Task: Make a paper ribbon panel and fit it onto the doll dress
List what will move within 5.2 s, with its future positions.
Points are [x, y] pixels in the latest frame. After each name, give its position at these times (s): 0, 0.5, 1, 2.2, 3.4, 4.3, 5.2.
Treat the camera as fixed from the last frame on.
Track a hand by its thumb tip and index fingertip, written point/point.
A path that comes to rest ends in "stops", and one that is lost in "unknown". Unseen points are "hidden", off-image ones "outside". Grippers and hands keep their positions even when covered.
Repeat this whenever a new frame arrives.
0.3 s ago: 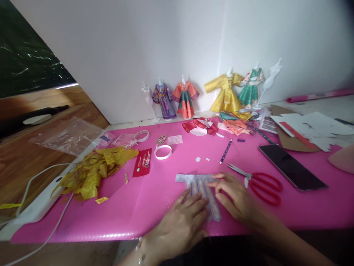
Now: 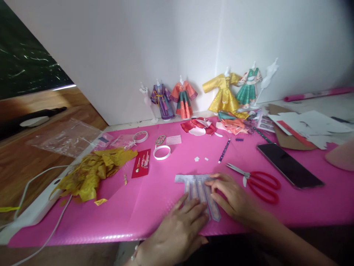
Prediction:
left hand: [208, 241]/[212, 220] [193, 211]/[199, 195] [196, 208]/[200, 189] [199, 211]/[203, 191] [168, 182]/[171, 183] [177, 182]/[178, 183] [193, 169]/[195, 174]
right hand: [214, 193]/[208, 190] [215, 192]/[212, 193] [212, 198]/[204, 189] [209, 204]/[206, 202] [218, 188]/[216, 191] [218, 184]/[213, 176] [219, 184]/[215, 175]

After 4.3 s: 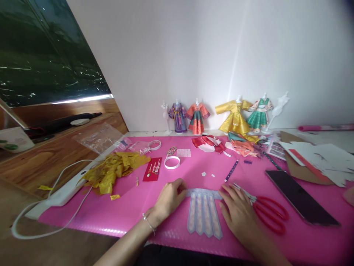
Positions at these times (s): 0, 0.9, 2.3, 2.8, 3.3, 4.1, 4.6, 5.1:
pale blue paper ribbon panel: [204, 211] [204, 213] hidden hidden [199, 202] [201, 208] [227, 214] [225, 215]
orange and green doll dress on mannequin: [197, 117] [197, 117] [196, 118] [195, 110] [185, 105] [175, 161] [179, 166] [183, 158]
left hand: [184, 191]/[186, 192] [200, 181]/[201, 187] [196, 99]/[193, 98] [195, 89]/[192, 89] [184, 73]/[185, 78] [176, 124]/[175, 129] [182, 133]/[180, 137] [181, 138]/[182, 139]

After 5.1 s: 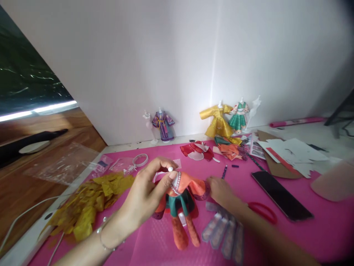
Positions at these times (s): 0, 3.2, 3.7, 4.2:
pale blue paper ribbon panel: [224, 230] [229, 232] [228, 238] [227, 234]
left hand: [173, 173]/[174, 173] [215, 232]/[215, 232] [211, 236]/[211, 236] [209, 229]/[207, 230]

